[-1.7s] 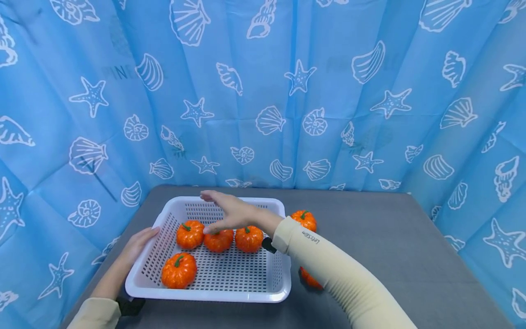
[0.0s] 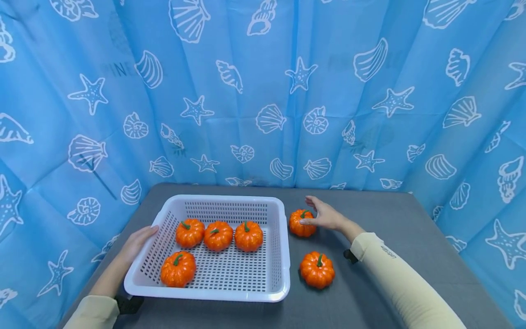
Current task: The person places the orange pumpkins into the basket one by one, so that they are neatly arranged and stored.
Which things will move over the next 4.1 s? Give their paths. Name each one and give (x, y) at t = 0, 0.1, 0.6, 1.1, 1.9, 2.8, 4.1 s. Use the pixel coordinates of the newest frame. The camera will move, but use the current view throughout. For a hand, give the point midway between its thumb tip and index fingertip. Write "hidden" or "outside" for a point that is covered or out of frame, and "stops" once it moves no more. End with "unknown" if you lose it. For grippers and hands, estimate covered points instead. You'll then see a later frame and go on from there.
small orange pumpkin: (302, 223) (302, 223) (302, 223) (302, 222) (302, 222) (300, 195) (230, 188)
right hand: (308, 208) (309, 211) (309, 220) (308, 221) (306, 221) (302, 196) (233, 188)

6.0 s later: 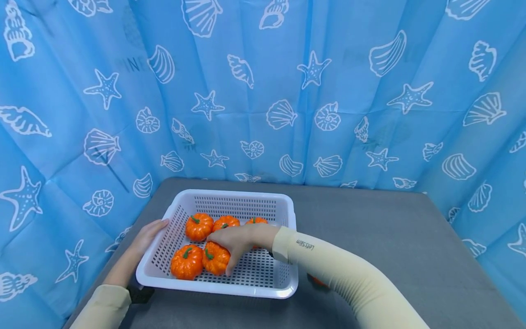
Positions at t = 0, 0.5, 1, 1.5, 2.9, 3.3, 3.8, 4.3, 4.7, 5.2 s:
right hand: (219, 259) (219, 262) (219, 265) (220, 267) (220, 263) (222, 245) (260, 212) (308, 213) (330, 237) (335, 259)

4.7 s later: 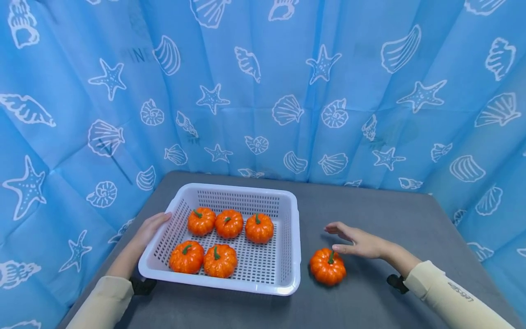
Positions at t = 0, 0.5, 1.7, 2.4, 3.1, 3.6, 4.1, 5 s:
small orange pumpkin: (328, 267) (328, 267) (328, 261) (330, 233) (303, 212) (273, 225) (261, 242) (257, 262)
right hand: (334, 237) (339, 258) (332, 260) (333, 233) (306, 213) (276, 225) (262, 244) (259, 262)

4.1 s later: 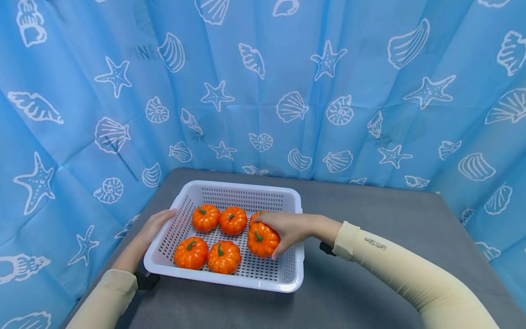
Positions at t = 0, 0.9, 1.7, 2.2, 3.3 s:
small orange pumpkin: (264, 239) (260, 260) stops
right hand: (266, 242) (262, 259) (261, 259) (263, 259) (264, 254)

